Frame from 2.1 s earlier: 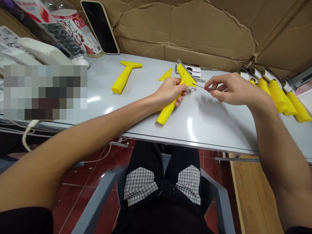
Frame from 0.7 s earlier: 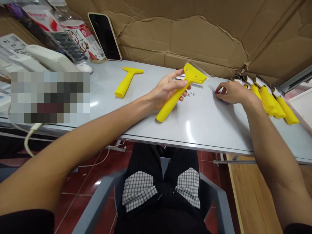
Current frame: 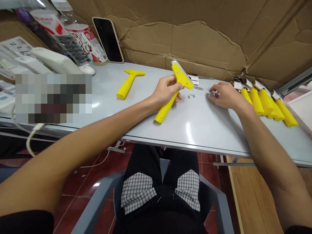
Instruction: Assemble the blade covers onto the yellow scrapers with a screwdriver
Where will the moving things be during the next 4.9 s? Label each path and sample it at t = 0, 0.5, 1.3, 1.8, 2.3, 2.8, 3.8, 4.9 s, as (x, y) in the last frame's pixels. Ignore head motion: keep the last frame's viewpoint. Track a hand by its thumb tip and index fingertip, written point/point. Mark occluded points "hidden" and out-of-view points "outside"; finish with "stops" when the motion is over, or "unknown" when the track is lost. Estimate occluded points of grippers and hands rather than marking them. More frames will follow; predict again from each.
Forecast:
yellow scraper with blade: (173, 95) (174, 96) (174, 96) (175, 96) (174, 98) (177, 103) (173, 99) (174, 100)
tiny metal screw: hidden (195, 98) (195, 98) (195, 98) (196, 98) (194, 95) hidden (198, 115)
left hand: (184, 86)/(184, 84) (184, 88)/(183, 89) (184, 89)/(183, 88) (184, 89)/(183, 89) (185, 92)/(185, 90) (188, 96)/(188, 97) (184, 91)/(183, 91) (185, 94)/(185, 94)
right hand: (209, 97)/(208, 93) (198, 99)/(192, 95) (200, 99)/(195, 100) (199, 100)/(195, 101) (200, 98)/(199, 99) (196, 96)/(196, 96) (200, 132)/(198, 128) (202, 116)/(202, 117)

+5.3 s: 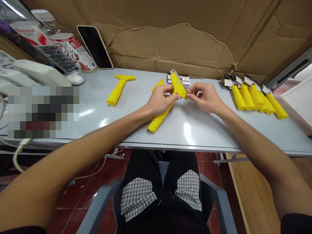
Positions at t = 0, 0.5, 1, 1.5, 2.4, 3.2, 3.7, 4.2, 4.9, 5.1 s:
yellow scraper with blade: (170, 105) (170, 105) (170, 106) (166, 102) (167, 104) (167, 103) (171, 110) stops
left hand: (181, 97)/(181, 97) (180, 98)/(182, 98) (179, 99)/(180, 98) (179, 94)/(177, 94) (181, 96)/(181, 88) (178, 96)/(176, 90) (185, 104)/(184, 99) stops
right hand: (185, 96)/(187, 97) (186, 95)/(185, 95) (186, 96)/(184, 96) (184, 96)/(186, 91) (189, 83)/(191, 87) (197, 90)/(194, 93) (183, 96)/(184, 97) (182, 96)/(186, 95) (182, 97)/(188, 93) (181, 98)/(188, 93)

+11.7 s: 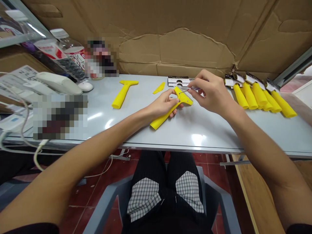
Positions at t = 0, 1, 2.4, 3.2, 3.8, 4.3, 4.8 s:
right hand: (189, 92)/(184, 89) (195, 82)/(193, 85) (190, 90)/(187, 86) (190, 87)/(186, 85) (191, 90)/(187, 89) (188, 88)/(186, 90) (191, 91)/(188, 92)

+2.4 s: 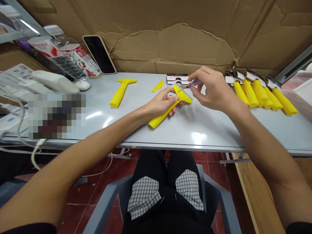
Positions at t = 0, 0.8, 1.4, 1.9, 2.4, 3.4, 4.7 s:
right hand: (189, 88)/(186, 83) (189, 84)/(185, 82) (190, 87)/(186, 86) (187, 85)/(185, 87) (190, 88)/(187, 90) (192, 81)/(193, 84) (190, 88)/(190, 82)

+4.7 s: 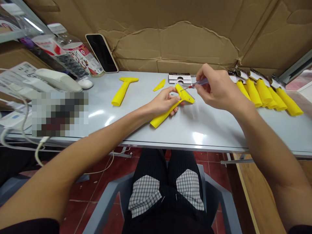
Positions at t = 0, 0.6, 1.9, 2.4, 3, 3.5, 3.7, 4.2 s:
right hand: (192, 87)/(192, 82) (195, 88)/(194, 80) (196, 84)/(197, 82) (196, 84)/(199, 82) (197, 88)/(195, 83) (195, 87)/(195, 84) (194, 87)/(194, 82) (194, 89)/(194, 86)

